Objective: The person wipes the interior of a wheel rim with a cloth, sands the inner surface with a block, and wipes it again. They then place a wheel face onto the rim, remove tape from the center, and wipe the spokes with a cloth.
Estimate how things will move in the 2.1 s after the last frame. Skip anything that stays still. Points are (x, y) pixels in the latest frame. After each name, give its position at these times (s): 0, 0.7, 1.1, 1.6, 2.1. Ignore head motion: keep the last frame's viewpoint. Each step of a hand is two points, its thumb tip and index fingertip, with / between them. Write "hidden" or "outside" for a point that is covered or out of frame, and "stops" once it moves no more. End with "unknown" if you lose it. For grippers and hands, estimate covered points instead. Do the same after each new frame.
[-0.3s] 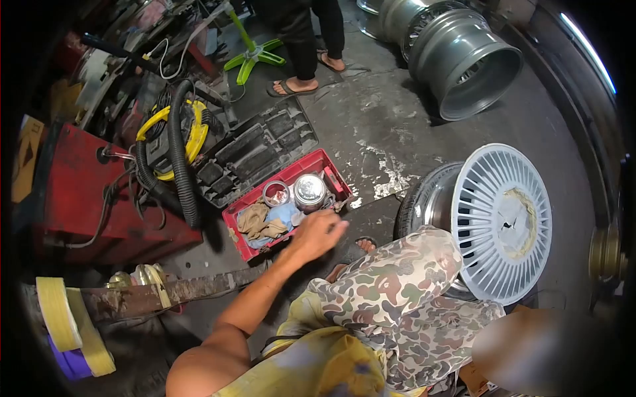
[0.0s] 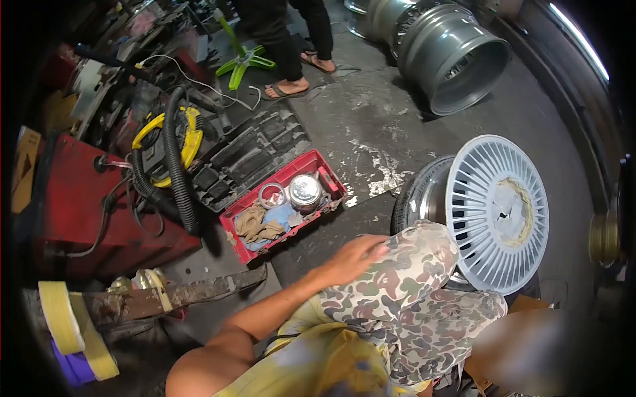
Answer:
left hand: (380, 249)/(381, 237) (416, 289)/(423, 240) (432, 255)/(425, 205) (437, 252)/(431, 208) (437, 246)/(430, 205)
right hand: (489, 348)/(491, 352) (404, 342)/(406, 345) (455, 349)/(452, 352) (485, 369)/(480, 372) (496, 351)/(492, 351)

